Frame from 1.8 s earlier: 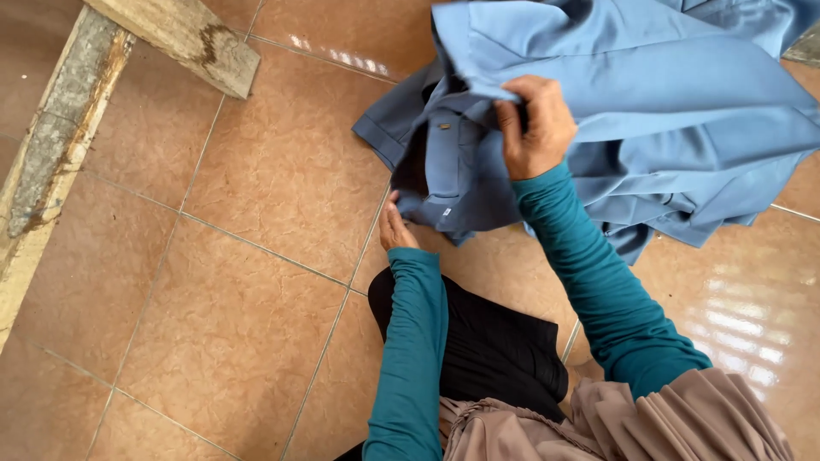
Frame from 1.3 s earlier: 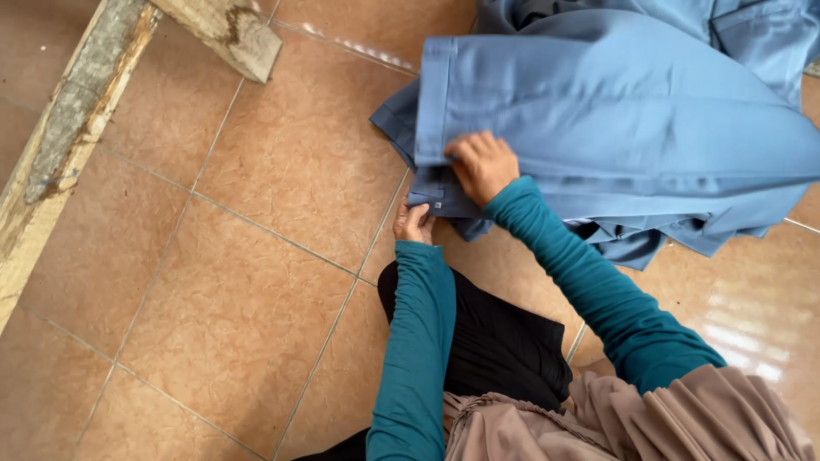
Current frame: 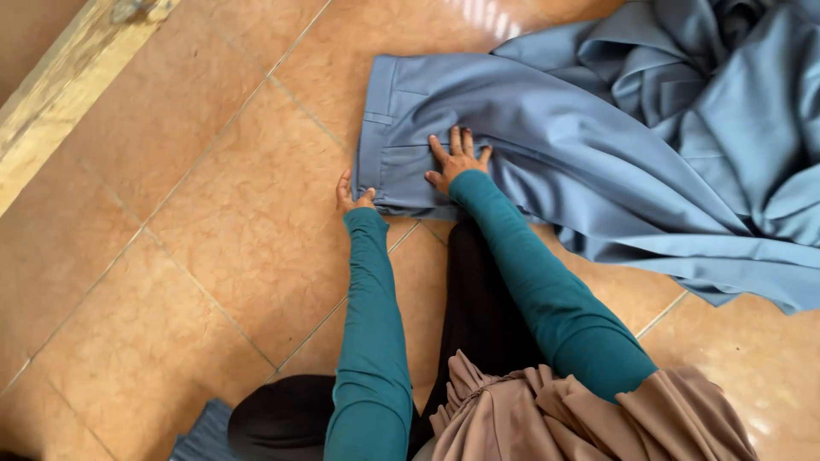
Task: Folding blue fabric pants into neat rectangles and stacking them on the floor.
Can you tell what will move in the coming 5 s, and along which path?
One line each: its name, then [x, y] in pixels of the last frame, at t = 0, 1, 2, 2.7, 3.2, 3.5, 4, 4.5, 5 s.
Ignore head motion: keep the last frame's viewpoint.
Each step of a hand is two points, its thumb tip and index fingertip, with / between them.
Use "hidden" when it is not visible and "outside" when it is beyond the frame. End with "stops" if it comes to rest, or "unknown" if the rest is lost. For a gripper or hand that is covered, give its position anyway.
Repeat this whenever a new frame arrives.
blue fabric pants: [577, 166] [468, 179] [476, 161] [397, 201] [384, 204] [331, 214] [278, 259] [275, 255] [272, 262]
left hand: [372, 185]/[346, 167] [373, 261]/[372, 253] [333, 216]/[329, 215] [258, 330]/[244, 335] [319, 245]/[345, 245] [239, 282]/[264, 267] [209, 372]/[211, 384] [327, 296]/[312, 280] [325, 299]/[311, 284]
right hand: [425, 175]/[431, 139] [411, 245]/[407, 238] [405, 219]/[401, 213] [355, 265]/[342, 264] [366, 268]/[347, 259] [383, 257]/[369, 252] [377, 266]/[355, 260] [412, 202]/[422, 174] [361, 237]/[353, 231]

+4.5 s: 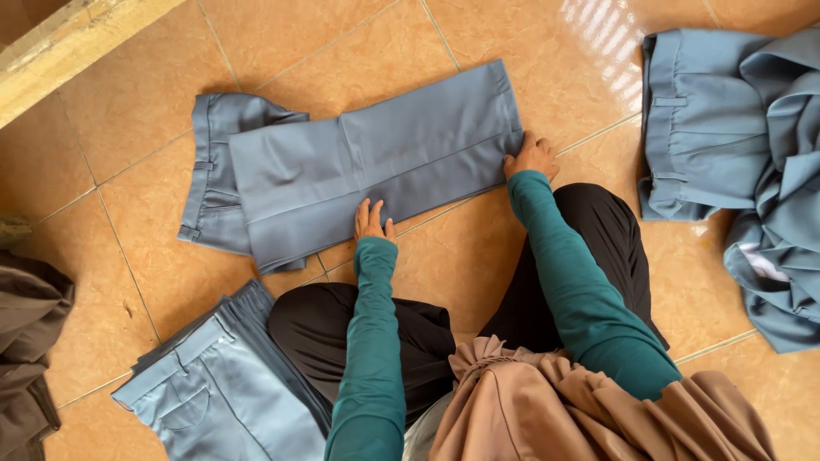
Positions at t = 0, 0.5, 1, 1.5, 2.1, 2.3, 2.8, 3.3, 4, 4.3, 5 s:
blue fabric pants: [359, 164] [360, 166] [356, 164] [359, 166] [428, 160] [442, 153] [399, 148] [388, 155] [389, 155] [383, 157] [383, 150]
left hand: [390, 221]/[382, 202] [389, 223]/[381, 203] [390, 221]/[383, 202] [384, 213]/[377, 196] [467, 166]/[457, 153] [517, 154]/[507, 140] [433, 147]/[441, 143] [393, 169]/[383, 164] [409, 174]/[391, 153] [428, 142]/[415, 118] [477, 161]/[463, 131]
right hand: [506, 158]/[526, 134] [457, 169]/[451, 161] [506, 144]/[528, 132] [490, 141]/[503, 123] [601, 100]/[586, 82] [644, 99]/[630, 64] [459, 143]/[461, 96] [482, 142]/[483, 123] [527, 119]/[544, 100] [454, 126]/[458, 99] [467, 114]/[476, 85]

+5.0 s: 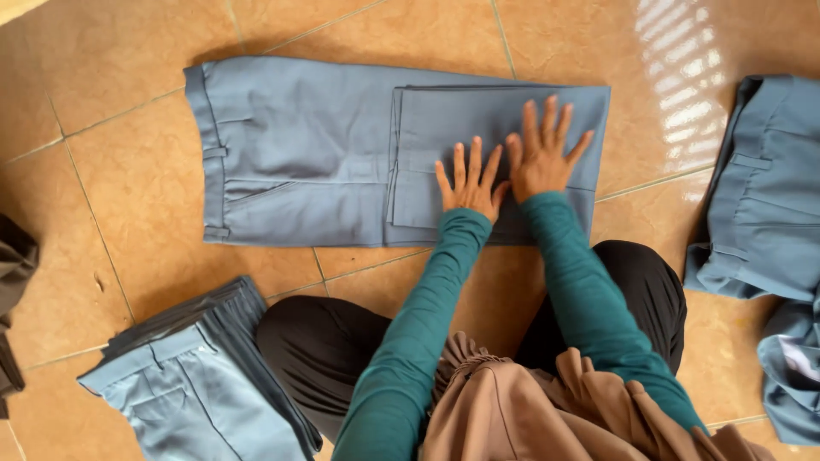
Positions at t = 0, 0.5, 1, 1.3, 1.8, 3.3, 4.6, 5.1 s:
blue fabric pants: [404, 156] [404, 152] [403, 148] [402, 144] [399, 153] [436, 188] [443, 178] [438, 178]
left hand: [508, 186]/[500, 150] [420, 200]/[404, 174] [414, 202]/[399, 198] [414, 203]/[407, 201] [407, 219]/[398, 212] [506, 259]/[497, 276] [376, 219]/[362, 199] [386, 240]/[354, 217]
right hand: [510, 134]/[528, 102] [508, 162]/[518, 133] [521, 193]/[516, 179] [528, 201]/[526, 183] [531, 195]/[528, 183] [507, 177]/[542, 166] [498, 212]/[498, 181] [494, 216]/[490, 185]

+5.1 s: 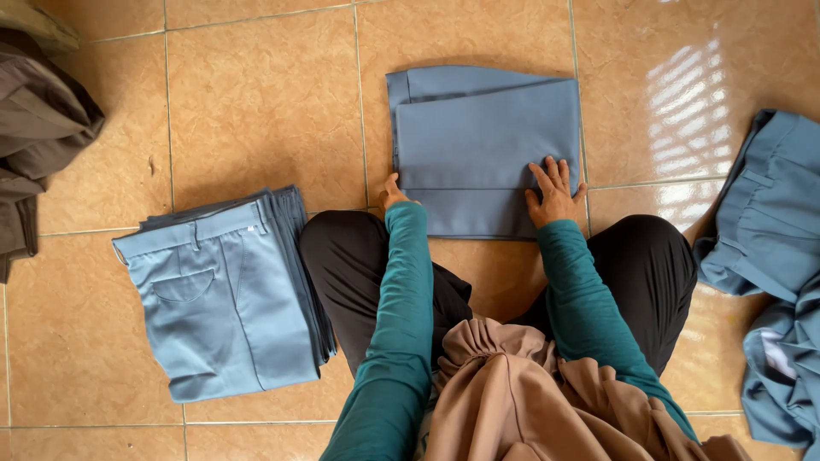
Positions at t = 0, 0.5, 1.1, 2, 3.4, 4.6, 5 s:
left hand: [419, 204]/[397, 176] [435, 182]/[425, 154] [472, 185]/[467, 159] [475, 178]/[471, 151] [477, 183]/[470, 155] [419, 188]/[390, 180] [426, 194]/[400, 192]
right hand: [527, 193]/[530, 165] [527, 195]/[524, 165] [513, 163]/[521, 140] [536, 101]/[556, 76] [532, 169]/[548, 146] [539, 168]/[554, 141] [502, 262]/[506, 202]

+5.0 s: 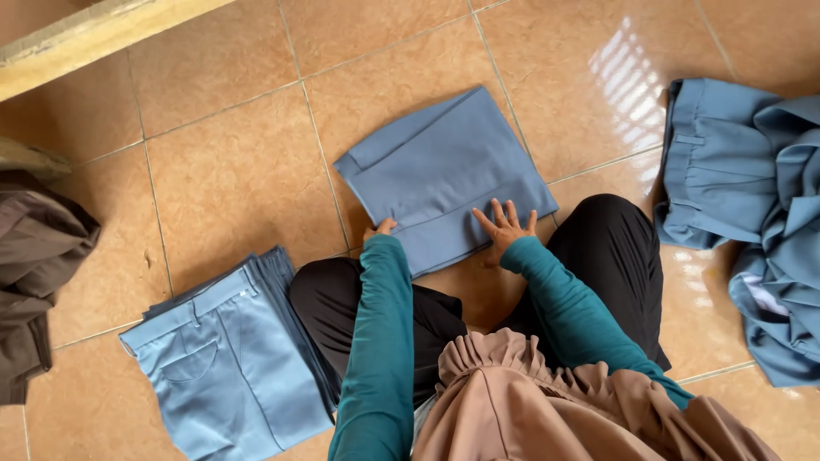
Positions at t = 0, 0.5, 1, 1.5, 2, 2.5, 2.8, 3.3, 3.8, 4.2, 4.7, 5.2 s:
blue fabric pants: [446, 182] [410, 200] [418, 186] [434, 184] [440, 178] [440, 180] [440, 179] [437, 178] [437, 174] [436, 177] [443, 178] [450, 182]
left hand: [400, 223]/[379, 227] [380, 222]/[371, 234] [452, 157]/[432, 134] [373, 232]/[359, 218] [478, 234]/[471, 207] [393, 208]/[365, 196] [468, 220]/[462, 194] [437, 182]/[420, 156] [404, 152]/[381, 131] [401, 139]/[391, 118] [378, 193]/[358, 184] [404, 191]/[384, 200]
right hand: [484, 268]/[472, 212] [480, 244]/[459, 212] [480, 224]/[487, 198] [498, 209]/[509, 190] [479, 205]/[492, 180] [478, 206]/[491, 181] [478, 207]/[491, 181] [464, 180]/[477, 154] [452, 157]/[459, 131] [467, 122]/[472, 99] [504, 142]/[516, 109] [502, 170]/[522, 160]

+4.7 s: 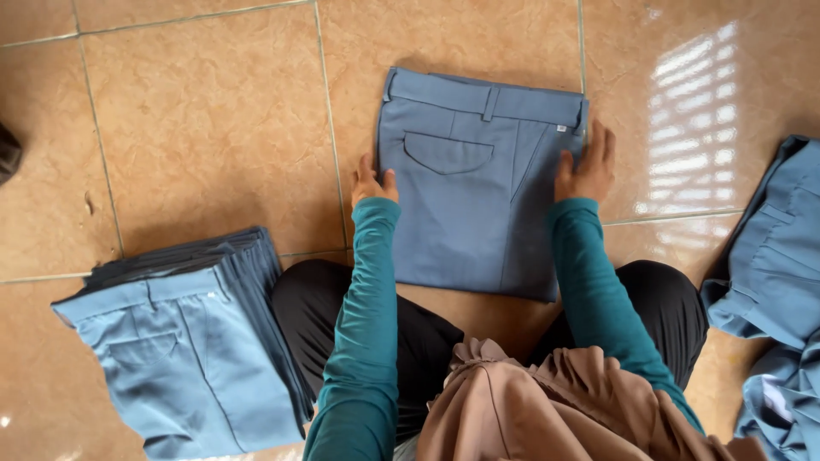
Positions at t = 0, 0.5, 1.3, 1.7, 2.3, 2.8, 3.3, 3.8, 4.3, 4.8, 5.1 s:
blue fabric pants: [477, 182] [480, 179] [444, 179] [257, 267] [194, 348] [176, 366] [176, 366] [176, 366] [176, 366] hidden hidden
left hand: [390, 173]/[368, 156] [422, 180]/[394, 180] [371, 144]/[352, 132] [174, 237]/[154, 230] [141, 359]/[126, 369] [172, 338]/[126, 343] [217, 332]/[181, 328] [305, 248]/[262, 228] [388, 232]/[356, 204] [691, 270]/[707, 231] [754, 376]/[782, 347]
right hand: [562, 153]/[596, 120] [544, 177]/[570, 168] [517, 162]/[534, 151] [304, 242]/[316, 217] [256, 338]/[266, 308] [236, 303]/[222, 272] [238, 315]/[225, 277] [329, 241]/[336, 203] [418, 227]/[435, 193] [714, 285]/[753, 273] [756, 378]/[780, 379]

